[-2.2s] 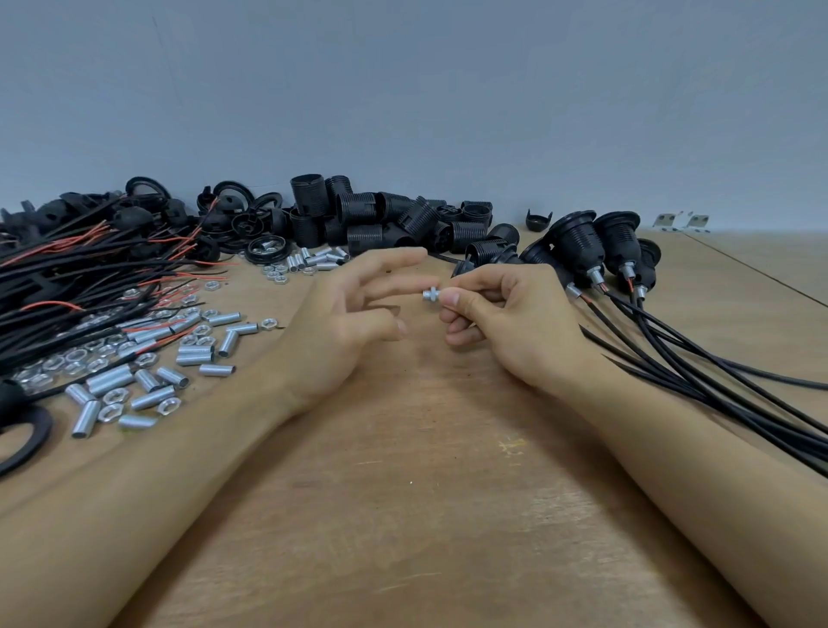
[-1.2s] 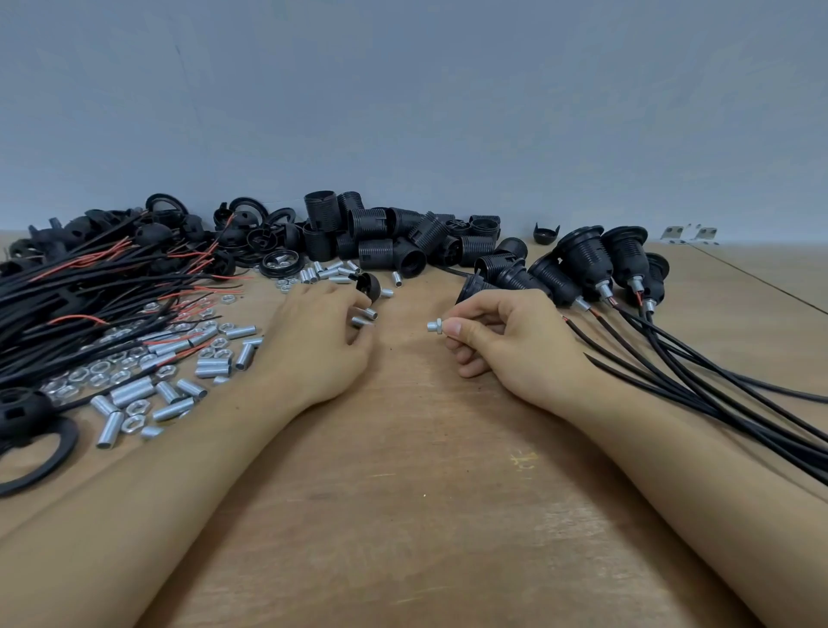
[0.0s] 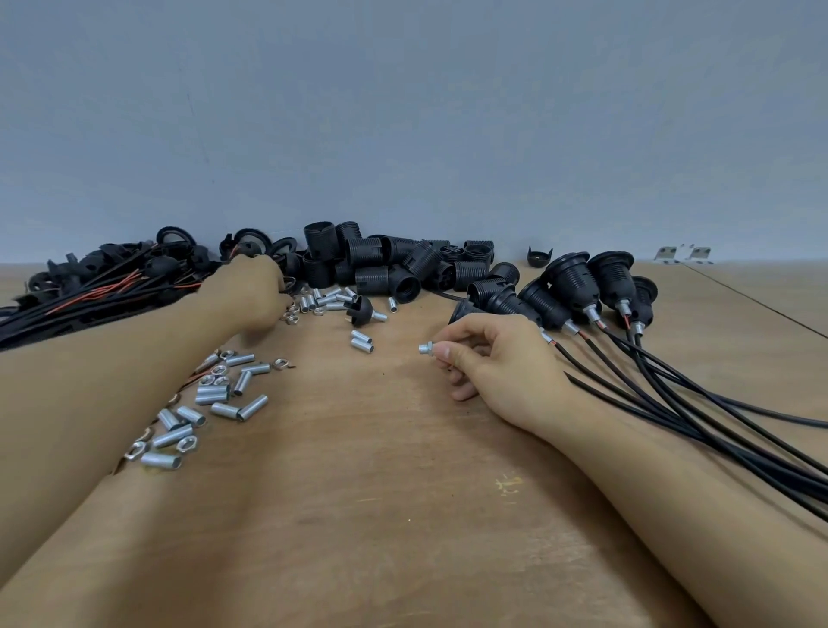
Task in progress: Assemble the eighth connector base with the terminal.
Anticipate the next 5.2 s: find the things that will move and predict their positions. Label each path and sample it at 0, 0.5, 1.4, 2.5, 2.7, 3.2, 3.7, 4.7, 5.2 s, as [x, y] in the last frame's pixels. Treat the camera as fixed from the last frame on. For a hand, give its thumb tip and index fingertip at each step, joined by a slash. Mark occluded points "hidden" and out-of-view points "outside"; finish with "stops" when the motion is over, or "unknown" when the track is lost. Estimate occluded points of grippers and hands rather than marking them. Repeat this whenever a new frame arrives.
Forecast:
threaded metal tube: [428, 348] [431, 348] [431, 349] [447, 333] [439, 330] [438, 334] [447, 338] stops
metal hex nut: [431, 348] [433, 347] [435, 349] [440, 333] [436, 330] [436, 334] [440, 337] stops
left hand: [286, 298]/[273, 304] [205, 284]/[209, 262] [241, 296]/[241, 272] [415, 333]/[424, 308] [414, 330]/[423, 309] [417, 332]/[427, 313] [419, 332]/[429, 317] [185, 314]/[176, 284] [145, 338]/[131, 322]
right hand: [438, 347]/[434, 353] [440, 348]/[434, 350] [440, 349]/[434, 351] [461, 297]/[451, 350] [446, 318]/[449, 349] [445, 309]/[451, 357] [451, 299]/[456, 372] [445, 312]/[450, 365] [444, 315]/[449, 366]

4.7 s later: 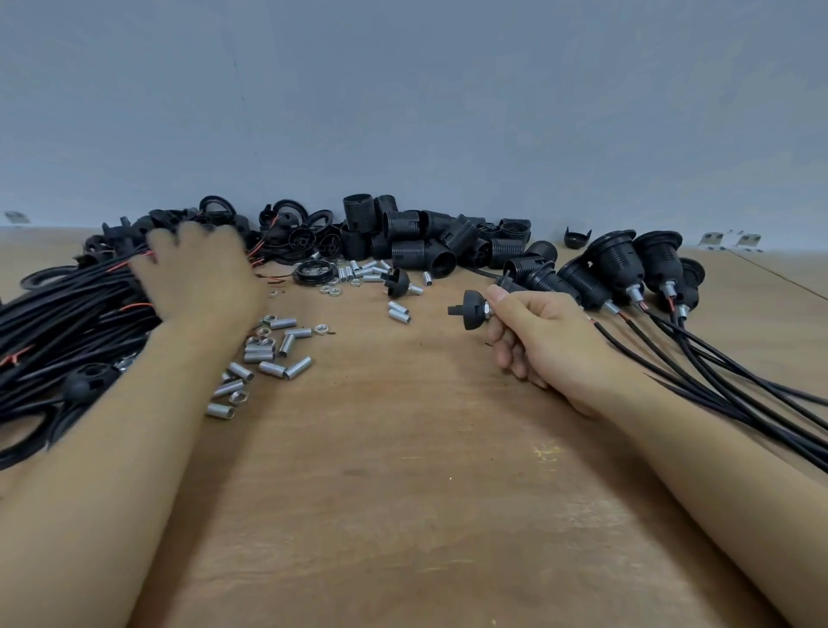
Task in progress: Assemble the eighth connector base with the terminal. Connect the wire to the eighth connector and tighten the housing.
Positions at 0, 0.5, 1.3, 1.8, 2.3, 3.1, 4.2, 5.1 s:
threaded metal tube: [490, 309] [489, 313] [508, 285] [497, 292] [487, 300] [557, 270] [499, 290] [502, 294]
metal hex nut: [486, 309] [485, 313] [505, 285] [495, 291] [484, 298] [555, 266] hidden [499, 292]
black domed socket cap: [471, 309] [471, 313] [490, 285] [507, 254] [468, 289] [542, 251] [479, 283] [483, 290]
black cable with red and black wires: hidden hidden [323, 251] [354, 262] [393, 276] [344, 242] [348, 255] [444, 279]
left hand: [232, 277]/[224, 248] [194, 300]/[180, 284] [404, 255]/[437, 250] unknown
right hand: [488, 283]/[490, 336] [486, 286]/[489, 337] [511, 272]/[497, 306] [517, 264]/[491, 290] [487, 289]/[474, 319] [547, 261]/[549, 294] [502, 293]/[483, 293] [502, 293]/[491, 286]

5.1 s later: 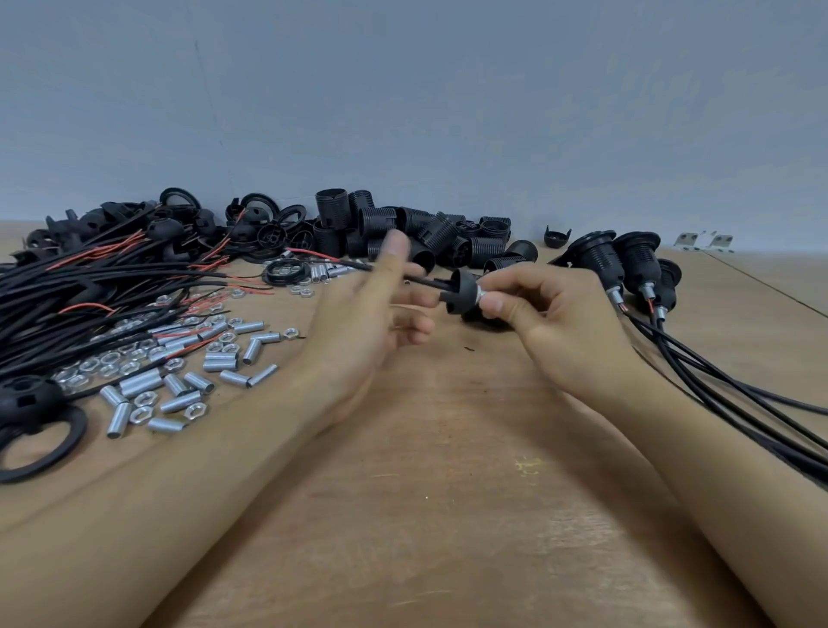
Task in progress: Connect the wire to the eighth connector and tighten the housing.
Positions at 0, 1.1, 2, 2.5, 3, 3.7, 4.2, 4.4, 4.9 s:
black domed socket cap: [462, 293] hidden [513, 345] [486, 375] [482, 367] hidden hidden hidden hidden
black cable with red and black wires: [420, 281] [548, 360] [641, 377] [623, 385] [613, 380] [609, 379] [599, 379] stops
black threaded socket body: [379, 221] [379, 221] [406, 224] [377, 295] [400, 316] stops
left hand: [400, 239]/[426, 275] [453, 310]/[442, 319] [392, 211]/[403, 211] [359, 263]/[396, 285] [419, 260]/[423, 311] [421, 262]/[421, 317] [423, 256]/[430, 327] [423, 257]/[430, 332] [417, 266]/[427, 340]
right hand: [481, 295]/[470, 288] [448, 325]/[438, 335] [497, 273]/[490, 274] [450, 296]/[446, 307] [439, 300]/[436, 305] [441, 304]/[441, 314] [438, 308]/[435, 308] [435, 313]/[435, 320] [429, 313]/[428, 318]

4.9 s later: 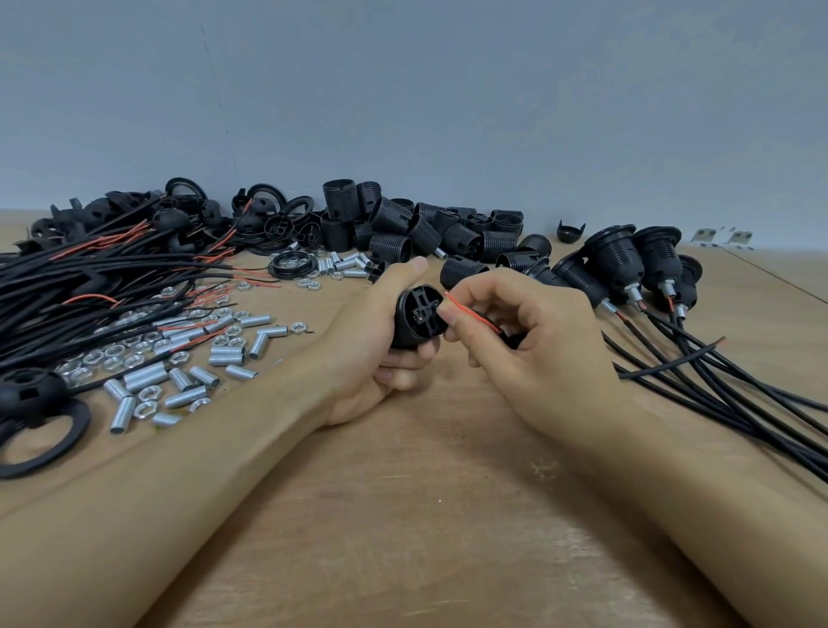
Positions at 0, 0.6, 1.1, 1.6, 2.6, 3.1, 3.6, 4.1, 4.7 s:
black domed socket cap: hidden hidden [496, 370] [495, 380] [492, 389] [485, 387] [478, 383] [480, 393] [483, 386]
black cable with red and black wires: [622, 375] [633, 374] [633, 378] [627, 380] [621, 382] [616, 386] [605, 386] [608, 383] [613, 379]
left hand: [430, 259]/[441, 337] [431, 254]/[439, 323] [427, 267]/[440, 307] [420, 251]/[429, 297] [411, 249]/[411, 298] [412, 249]/[417, 303] [402, 240]/[412, 292] [410, 253]/[413, 304] [403, 255]/[414, 299]
right hand: [444, 309]/[443, 314] [451, 300]/[452, 309] [452, 292]/[455, 306] [448, 306]/[451, 315] [436, 312]/[438, 325] [432, 316]/[435, 320] [433, 315]/[433, 323] [434, 324]/[436, 336] [433, 323]/[429, 328]

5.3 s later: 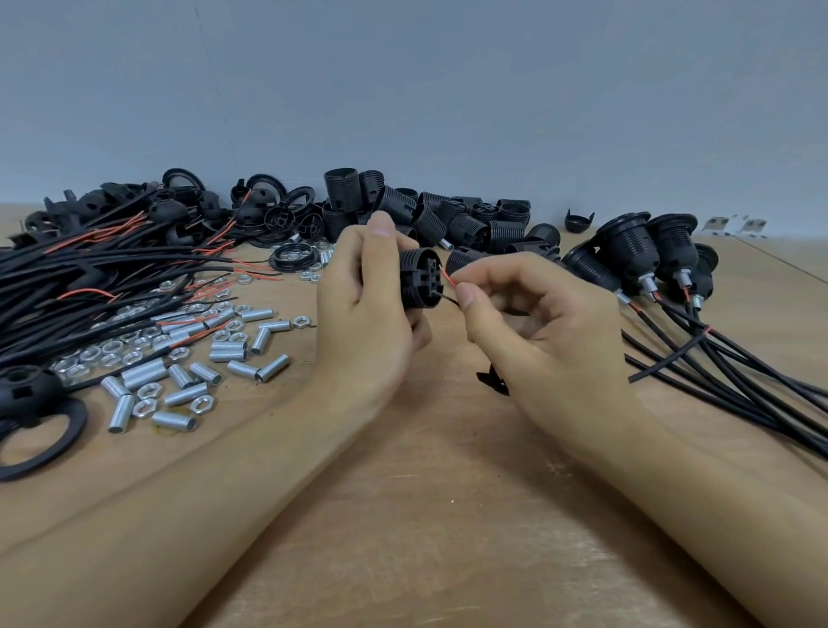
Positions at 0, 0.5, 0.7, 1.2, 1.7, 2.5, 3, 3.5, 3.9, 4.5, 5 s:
threaded metal tube: hidden hidden hidden hidden hidden hidden hidden [513, 319] [500, 326] [498, 323] [498, 343]
metal hex nut: hidden hidden hidden hidden hidden hidden hidden [507, 318] [492, 323] [489, 320] [489, 341]
black domed socket cap: [494, 381] [502, 380] [502, 378] [503, 387] [502, 389] [507, 385] [507, 359] [486, 313] [472, 318] [471, 316] [471, 337]
black cable with red and black wires: [634, 379] [642, 379] [640, 380] [639, 382] [640, 384] [647, 389] [589, 396] [537, 328] [524, 333] [524, 339] [521, 351]
black threaded socket body: [418, 278] [428, 289] [433, 288] [430, 298] [430, 304] [423, 308] [424, 308] [424, 307] [437, 309] [429, 322] [433, 335]
left hand: [377, 214]/[411, 259] [392, 221]/[425, 271] [394, 221]/[425, 269] [409, 224]/[431, 271] [408, 235]/[431, 284] [404, 242]/[405, 293] [405, 242]/[407, 294] [406, 240]/[404, 291] [428, 239]/[426, 292] [413, 269]/[445, 290] [422, 246]/[474, 310]
right hand: [459, 292]/[452, 284] [465, 285]/[455, 286] [470, 280]/[464, 286] [462, 288]/[458, 299] [458, 301]/[452, 304] [479, 269]/[455, 284] [492, 389]/[488, 344] [461, 345]/[460, 286] [445, 345]/[447, 280] [447, 333]/[438, 264] [448, 364]/[427, 290]

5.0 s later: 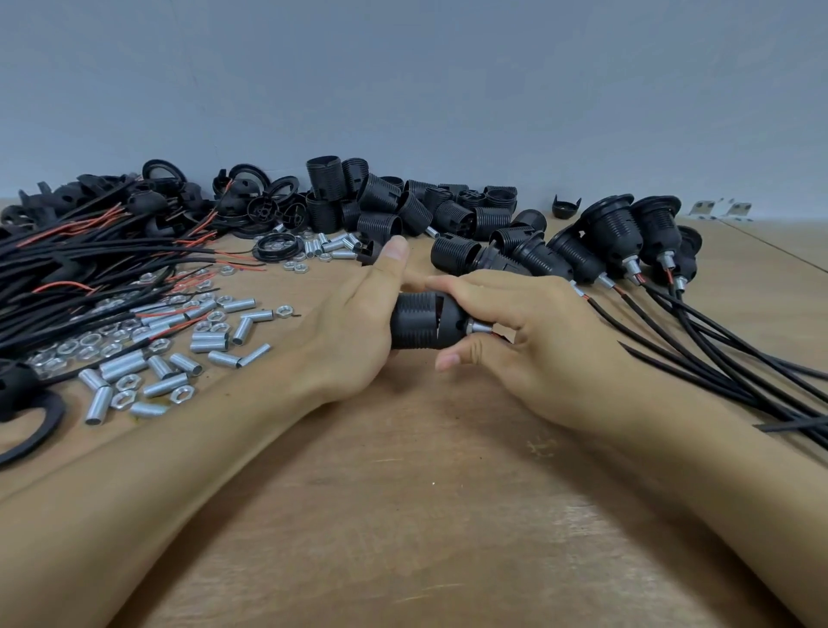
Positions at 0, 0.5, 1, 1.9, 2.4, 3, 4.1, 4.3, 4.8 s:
threaded metal tube: [479, 326] [460, 331] [477, 337] [476, 338] [497, 313] hidden [502, 310] [500, 310] [508, 305]
metal hex nut: [470, 325] [451, 328] [467, 334] [466, 335] [488, 308] hidden [493, 307] [492, 307] [500, 302]
black domed socket cap: [452, 321] [433, 323] [449, 326] [449, 327] [471, 296] [465, 300] [476, 294] [475, 294] [484, 289]
black cable with red and black wires: [502, 334] [488, 343] [763, 434] [767, 435] [787, 440] hidden [776, 425] stops
black threaded socket body: [414, 320] [399, 318] [410, 315] [412, 317] [437, 283] [424, 292] [438, 282] [437, 282] [448, 278]
black plastic shade ring: [277, 246] [277, 246] [284, 249] [293, 252] [375, 258] [393, 287] [415, 273] [390, 314] [388, 318]
left hand: [400, 230]/[455, 295] [386, 211]/[431, 302] [307, 264]/[295, 238] [312, 254]/[307, 247] [351, 228]/[375, 222] [386, 215]/[432, 294] [360, 213]/[391, 207] [396, 241]/[416, 231] [416, 337]/[413, 310]
right hand: [429, 348]/[407, 275] [407, 354]/[395, 277] [420, 350]/[420, 314] [420, 348]/[415, 307] [442, 312]/[446, 279] [449, 319]/[436, 258] [443, 308]/[458, 292] [443, 308]/[455, 290] [450, 300]/[464, 291]

